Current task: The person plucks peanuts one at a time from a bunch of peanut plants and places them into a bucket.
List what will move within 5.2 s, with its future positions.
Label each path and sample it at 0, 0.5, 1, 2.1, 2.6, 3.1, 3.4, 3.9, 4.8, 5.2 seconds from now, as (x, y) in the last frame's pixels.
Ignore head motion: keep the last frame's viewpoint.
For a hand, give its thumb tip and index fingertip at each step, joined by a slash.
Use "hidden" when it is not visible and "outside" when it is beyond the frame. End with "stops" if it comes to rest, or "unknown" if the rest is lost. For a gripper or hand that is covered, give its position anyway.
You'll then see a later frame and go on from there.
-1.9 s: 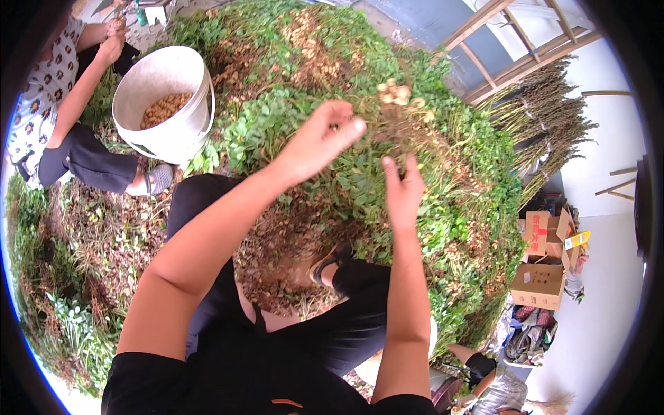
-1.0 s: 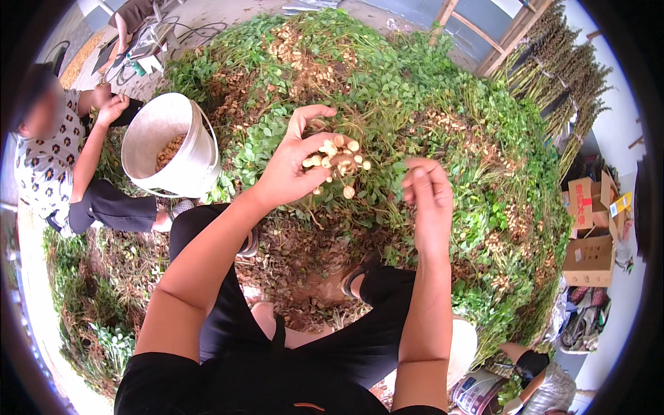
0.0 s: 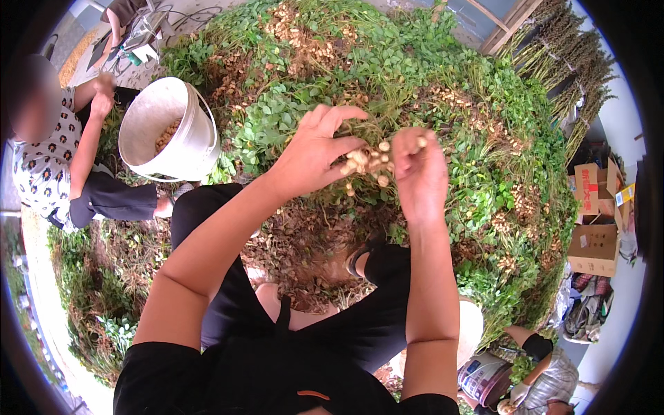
leafy peanut plant with pods: (358, 154) (336, 155) (318, 158) (321, 172) (312, 164) (308, 162) (309, 149) (317, 134) (334, 157) (333, 163)
left hand: (349, 166)/(360, 149) (347, 146)/(335, 137) (336, 126)/(321, 120) (351, 156)/(345, 137) (339, 147)/(329, 133) (330, 142)/(318, 125) (331, 144)/(322, 129) (335, 139)/(326, 120) (336, 161)/(347, 149) (343, 141)/(348, 141)
right hand: (430, 130)/(411, 148) (372, 146)/(380, 144) (379, 157)/(360, 159) (368, 143)/(363, 143) (341, 148)/(358, 137) (335, 152)/(350, 143) (335, 151)/(349, 145) (441, 122)/(412, 120) (360, 145)/(367, 144) (428, 122)/(409, 120)

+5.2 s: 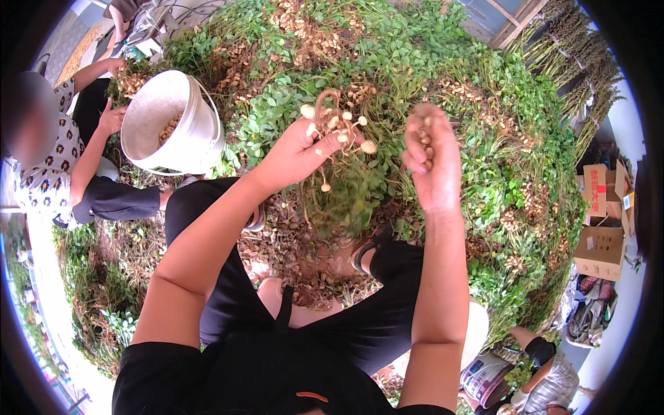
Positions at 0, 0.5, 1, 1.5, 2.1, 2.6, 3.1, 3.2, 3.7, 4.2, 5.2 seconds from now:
leafy peanut plant with pods: (337, 158) (321, 153) (334, 160) (320, 158) (326, 165) (327, 196) (304, 258) (290, 277) (146, 272) hidden hidden
left hand: (348, 134)/(353, 135) (337, 123)/(340, 127) (354, 138)/(352, 148) (342, 122)/(345, 134) (351, 133)/(344, 139) (374, 173)/(363, 186) (259, 173)/(302, 144) (223, 199)/(275, 156) (45, 255)/(57, 228) (93, 329)/(88, 325) (315, 109)/(308, 108)
right hand: (438, 116)/(418, 113) (366, 145)/(355, 176) (371, 131)/(369, 128) (418, 119)/(402, 140) (382, 137)/(366, 139) (378, 126)/(362, 129) (512, 232)/(505, 228) (511, 292)/(509, 289) (465, 315)/(474, 307) (373, 239)/(376, 218) (362, 156)/(372, 152)

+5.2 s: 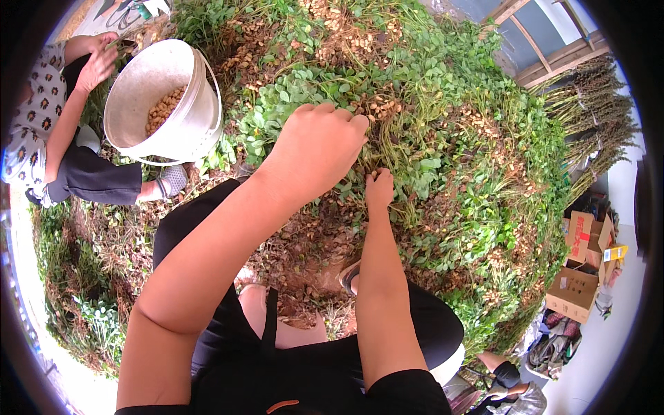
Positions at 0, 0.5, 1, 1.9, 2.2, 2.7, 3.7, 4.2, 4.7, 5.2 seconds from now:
leafy peanut plant with pods: (376, 171) (398, 199) (420, 270) (402, 200) (431, 218) (453, 216) (436, 206) (398, 193) (361, 186) (363, 220)
left hand: (356, 137)/(347, 133) (368, 125)/(357, 119) (414, 202)/(391, 181) (388, 132)/(394, 128) (389, 166)/(384, 155) (411, 169)/(408, 150) (416, 188)/(386, 188) (423, 155)/(392, 168) (402, 131)/(406, 134) (397, 150)/(403, 182)
right hand: (371, 173)/(381, 171) (410, 194)/(404, 195) (513, 266)/(504, 242) (449, 184)/(422, 156) (449, 202)/(431, 190) (471, 210)/(454, 203) (456, 207)/(444, 196) (413, 220)/(436, 181) (477, 211)/(456, 192) (423, 203)/(412, 177)

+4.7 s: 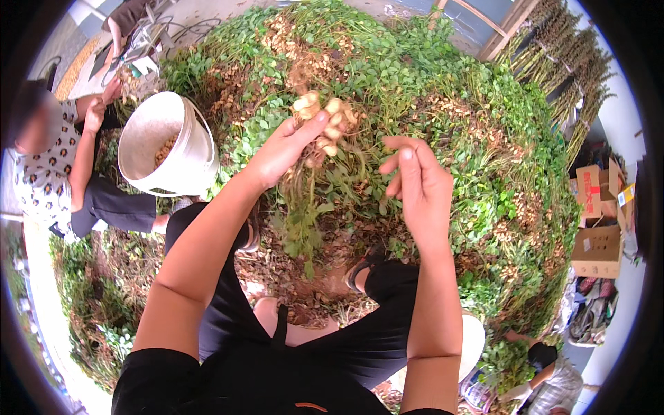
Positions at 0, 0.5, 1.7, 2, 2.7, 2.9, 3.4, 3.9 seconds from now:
leafy peanut plant with pods: (309, 166) (308, 186) (314, 183) (320, 182) (318, 179) (327, 192) (313, 179) (324, 175)
left hand: (323, 114)/(337, 119) (317, 126)/(338, 153) (333, 137)/(340, 164) (344, 150)/(353, 167) (347, 148)/(333, 177) (360, 165)/(356, 182) (330, 111)/(334, 136) (334, 114)/(345, 130)
right hand: (399, 153)/(383, 147) (347, 158)/(342, 146) (352, 164)/(351, 152) (352, 171)/(359, 159) (427, 147)/(415, 142) (377, 152)/(359, 153) (433, 132)/(417, 148) (341, 174)/(360, 159)

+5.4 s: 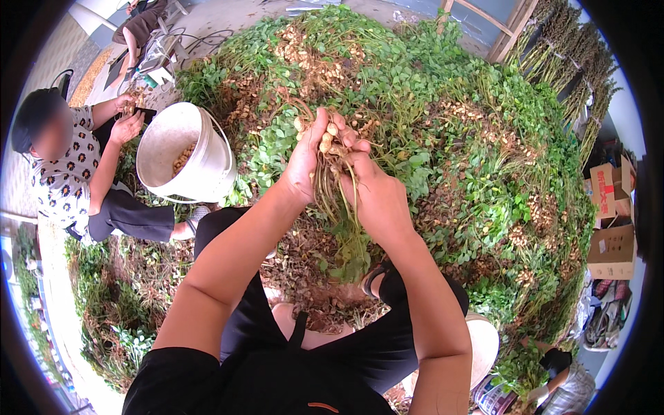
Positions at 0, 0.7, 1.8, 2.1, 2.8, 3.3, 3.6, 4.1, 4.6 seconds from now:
left hand: (318, 107)/(338, 127) (305, 99)/(328, 114) (304, 104)/(322, 142) (322, 102)/(330, 140) (306, 95)/(343, 109) (357, 120)/(388, 132) (357, 128)/(366, 141) (318, 103)/(339, 123) (321, 107)/(335, 129)
right hand: (342, 182)/(353, 159) (355, 184)/(348, 186) (349, 168)/(354, 148) (350, 173)/(351, 173) (466, 333)/(473, 330) (355, 158)/(370, 140) (361, 156)/(369, 158) (415, 131)/(408, 127) (359, 164)/(364, 158)

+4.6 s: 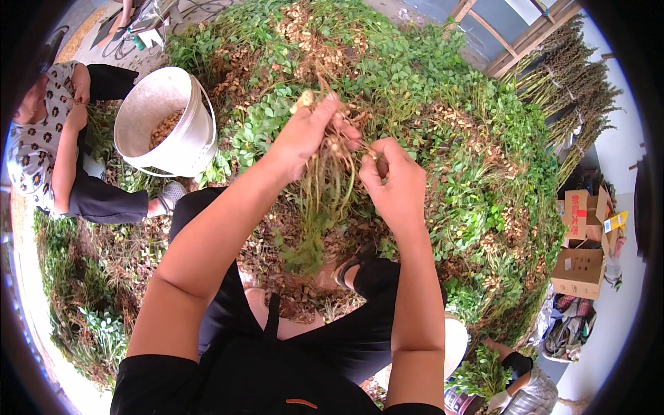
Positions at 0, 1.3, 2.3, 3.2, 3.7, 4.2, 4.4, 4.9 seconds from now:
leafy peanut plant with pods: (326, 168) (317, 159) (324, 163) (320, 173) (320, 170) (298, 165) (241, 177) hidden
left hand: (334, 94)/(344, 119) (337, 105)/(339, 106) (352, 135)/(353, 124) (345, 147)/(338, 135) (342, 135)/(336, 121) (327, 102)/(323, 108) (216, 64)/(231, 70) (47, 281)/(31, 274)
right hand: (365, 159)/(370, 154) (347, 177)/(345, 188) (365, 138)/(371, 137) (343, 148)/(356, 146) (364, 142)/(376, 125) (367, 176)/(358, 177) (478, 279)/(470, 267) (418, 348)/(426, 342)

